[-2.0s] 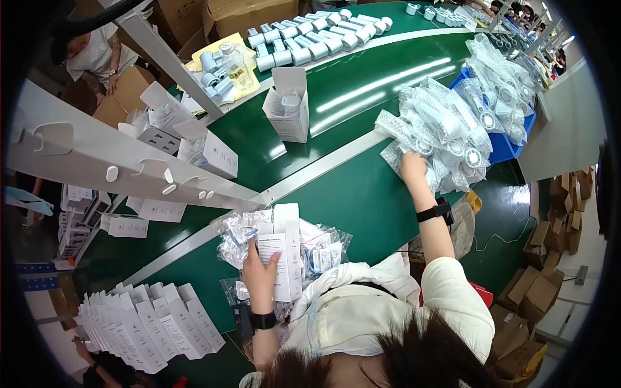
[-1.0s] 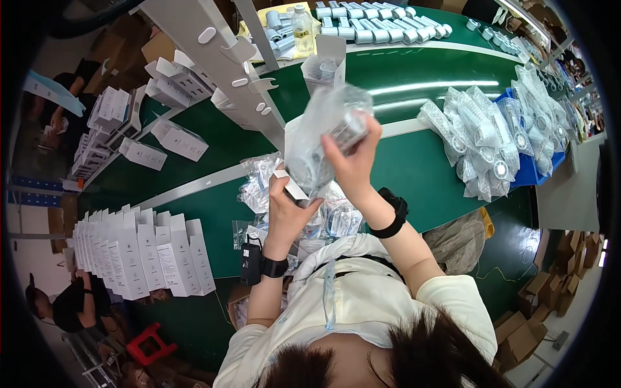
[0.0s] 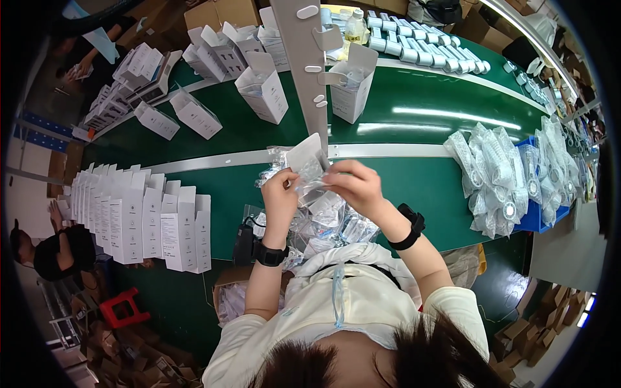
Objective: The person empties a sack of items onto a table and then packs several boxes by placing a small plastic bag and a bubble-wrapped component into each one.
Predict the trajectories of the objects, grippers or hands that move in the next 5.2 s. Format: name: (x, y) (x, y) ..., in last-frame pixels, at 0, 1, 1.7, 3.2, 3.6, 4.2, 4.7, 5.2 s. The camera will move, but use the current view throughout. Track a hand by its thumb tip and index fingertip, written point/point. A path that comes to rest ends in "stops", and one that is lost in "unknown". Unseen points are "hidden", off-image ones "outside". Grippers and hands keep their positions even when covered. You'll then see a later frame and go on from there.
white carton box: (309, 173) (421, 79) (342, 82) stops
white carton box: (202, 235) (274, 205) (323, 201) (312, 175) (318, 172) (320, 170) (314, 168) (314, 165)
bubble-wrapped component: (310, 178) (420, 76) (365, 76) (365, 76) (365, 76) hidden hidden hidden
bubble-wrapped component: hidden hidden (448, 163) (312, 178) (320, 176) (321, 173) hidden hidden
small plastic accessory bag: hidden hidden (371, 213) (365, 225) (387, 206) (382, 167) (387, 163) (387, 163)
small plastic accessory bag: hidden hidden hidden hidden hidden (377, 159) (313, 170) hidden
left hand: (301, 181)/(296, 179) (282, 232)/(253, 199) (322, 204)/(312, 176) (310, 187)/(300, 176) (310, 175)/(303, 175) stops
right hand: (331, 194)/(329, 181) (401, 89)/(436, 76) (447, 158)/(455, 144) (369, 210)/(369, 196) (384, 190)/(382, 177) (387, 154)/(393, 156) (321, 181)/(317, 168) (320, 184)/(321, 175)

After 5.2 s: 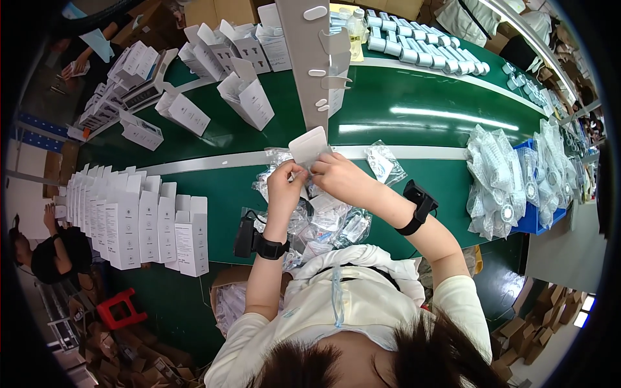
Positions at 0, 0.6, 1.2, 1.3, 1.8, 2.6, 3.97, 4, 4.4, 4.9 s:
white carton box: (310, 165) (312, 178) (311, 180) (312, 178) (320, 182) (320, 182) (349, 74) stops
white carton box: (192, 239) (192, 239) (192, 239) (192, 239) (192, 239) (192, 239) (203, 243) (203, 237) (325, 195) (328, 197)
bubble-wrapped component: hidden (308, 174) hidden hidden hidden (315, 179) (351, 72) stops
bubble-wrapped component: hidden hidden hidden hidden hidden hidden (438, 123) (440, 125) (430, 133) (411, 170)
left hand: (303, 174)/(300, 173) (291, 174)/(285, 179) (279, 174)/(274, 181) (280, 174)/(274, 180) (287, 180)/(282, 186) (297, 187)/(292, 188) (208, 249)/(187, 229) (210, 249)/(188, 228) (318, 226)/(314, 195) (332, 211)/(326, 169)
right hand: (317, 186)/(319, 177) (431, 159)/(443, 143) (533, 195)/(536, 208) (532, 198)/(535, 210) (526, 201)/(528, 209) (521, 201)/(522, 212) (420, 104)/(436, 95) (434, 108)/(449, 101) (441, 123)/(455, 117) (435, 160)/(430, 143)

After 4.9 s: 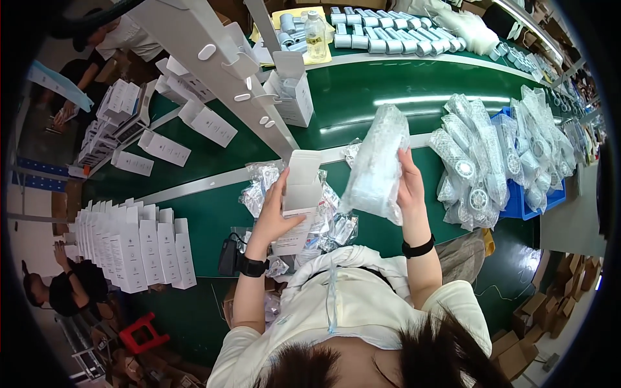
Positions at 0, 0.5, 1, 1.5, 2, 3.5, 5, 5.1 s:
white carton box: (299, 204) (307, 199) (300, 187) (293, 196) (272, 193) (278, 89) stops
white carton box: (183, 254) (183, 254) (183, 254) (183, 254) (183, 254) (331, 211) (298, 184) (296, 182)
bubble-wrapped component: (377, 165) (314, 158) (311, 183) (309, 188) hidden hidden hidden hidden
bubble-wrapped component: hidden hidden hidden hidden hidden (436, 156) (300, 189) (300, 187)
small plastic accessory bag: (352, 153) (352, 153) (362, 160) (366, 158) (302, 184) hidden hidden hidden
left hand: (304, 217)/(292, 177) (324, 206)/(289, 188) (306, 204)/(291, 198) (308, 203)/(303, 195) (288, 193)/(285, 193) (335, 199)/(328, 175) (303, 204)/(286, 188) (301, 200)/(289, 188)
right hand: (400, 151)/(396, 134) (320, 167)/(323, 145) (353, 158)/(352, 139) (362, 162)/(373, 147) (316, 221)/(297, 198) (434, 155)/(437, 146) (336, 197)/(337, 184) (338, 199)/(340, 186)

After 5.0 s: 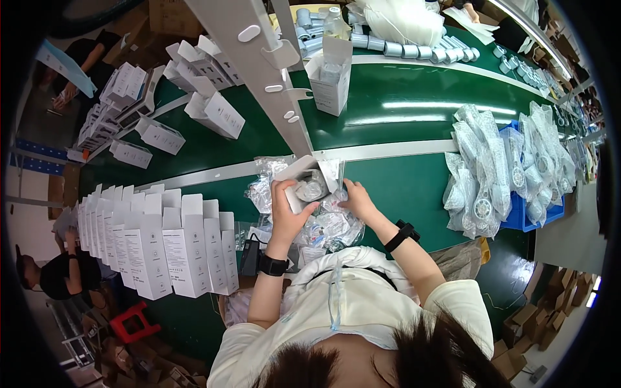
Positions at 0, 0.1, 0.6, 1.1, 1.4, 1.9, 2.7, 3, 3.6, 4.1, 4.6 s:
white carton box: (309, 182) (307, 181) (314, 187) (306, 184) (296, 193) (379, 91) (379, 80) stops
white carton box: (186, 250) (186, 250) (186, 250) (186, 250) (186, 250) (181, 248) (333, 209) (340, 195) (341, 174) (332, 156) (345, 165)
bubble-wrapped component: hidden hidden hidden hidden hidden hidden (499, 165) (492, 161) (394, 154) (351, 158) (357, 170)
small plastic accessory bag: (336, 202) (337, 202) (373, 182) (313, 192) hidden hidden hidden hidden hidden hidden hidden
small plastic accessory bag: hidden hidden hidden hidden hidden (380, 200) (380, 200) (380, 200) (380, 200) (380, 200) (392, 185)
left hand: (312, 203)/(296, 185) (311, 199)/(300, 186) (305, 188)/(299, 187) (306, 187)/(300, 186) (300, 193)/(297, 189) (197, 266)/(162, 239) (339, 200)/(330, 178) (347, 198)/(335, 166) (359, 208)/(334, 178) (352, 185)/(321, 163) (347, 188)/(345, 169)
right hand: (342, 198)/(344, 184) (344, 200)/(346, 187) (375, 182)/(378, 171) (332, 205)/(326, 192) (329, 217)/(322, 182) (366, 116)/(389, 89) (493, 165)/(501, 157) (492, 160)/(512, 142) (401, 145)/(433, 141) (370, 183)/(382, 154) (392, 203)/(395, 185)

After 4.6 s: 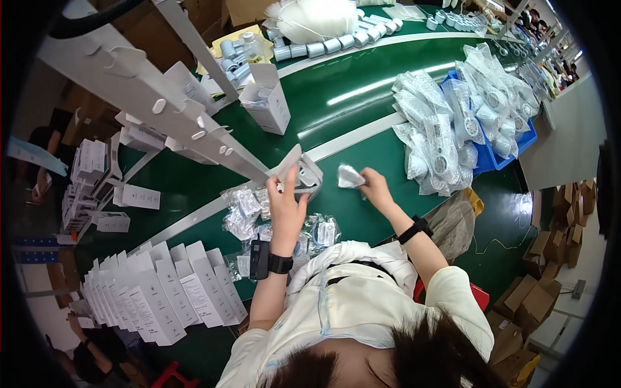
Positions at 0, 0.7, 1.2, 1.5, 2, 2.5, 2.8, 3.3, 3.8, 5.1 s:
white carton box: (299, 175) (296, 177) (299, 170) (304, 171) (317, 88) (296, 96) stops
white carton box: (204, 287) (204, 287) (204, 287) (204, 287) (239, 246) (330, 202) (330, 189) (305, 181) (265, 207) (267, 199)
bubble-wrapped component: hidden hidden hidden hidden (440, 149) (442, 154) (429, 149) (329, 145) (272, 210) hidden
small plastic accessory bag: (350, 177) (285, 188) hidden hidden hidden hidden hidden hidden hidden hidden
left hand: (303, 195)/(294, 180) (278, 184)/(275, 184) (279, 185)/(274, 183) (217, 269)/(181, 258) (259, 283)/(218, 259) (328, 195)/(311, 175) (328, 188)/(308, 161) (326, 201)/(305, 182) (291, 227)/(259, 228) (281, 193)/(279, 191)
right hand: (356, 193)/(352, 176) (297, 191)/(290, 188) (306, 210)/(289, 195) (307, 201)/(303, 159) (319, 101)/(339, 72) (431, 139)/(445, 122) (428, 138)/(433, 111) (336, 124)/(350, 105) (295, 184)/(287, 173) (308, 210)/(298, 201)

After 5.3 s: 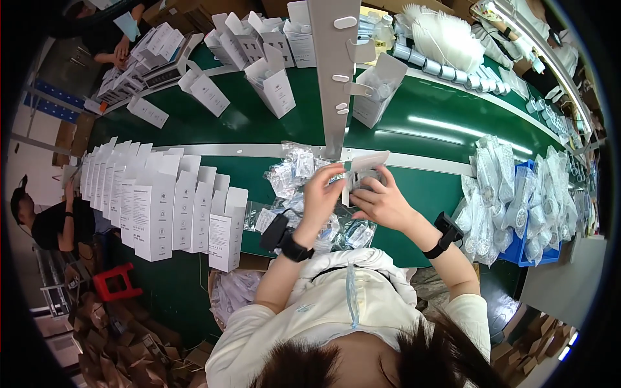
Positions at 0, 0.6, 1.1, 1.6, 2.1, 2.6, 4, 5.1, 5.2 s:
white carton box: (363, 178) (459, 112) (468, 106) stops
white carton box: (226, 233) (255, 213) (366, 200) (363, 205) (364, 202) (392, 186) (383, 177) stops
bubble-wrapped component: hidden hidden (462, 211) (461, 214) (448, 203) (452, 185) (386, 185) stops
bubble-wrapped component: hidden hidden hidden (462, 193) (428, 198) (434, 198) stops
small plastic accessory bag: hidden hidden hidden hidden hidden hidden (459, 213) (378, 189) (377, 185)
left hand: (336, 182)/(331, 170) (262, 237)/(249, 213) (372, 194)/(368, 164) (370, 190)/(361, 171) (370, 189)/(360, 170) (384, 212)/(378, 179) (379, 198)/(376, 183) (163, 215)/(130, 194) (164, 217)/(132, 195)
right hand: (364, 213)/(359, 193) (415, 126)/(450, 113) (459, 192)/(475, 188) (457, 209)/(464, 202) (448, 206)/(457, 196) (475, 180)/(494, 172) (466, 219)/(464, 203) (387, 205)/(408, 165) (385, 203)/(404, 163)

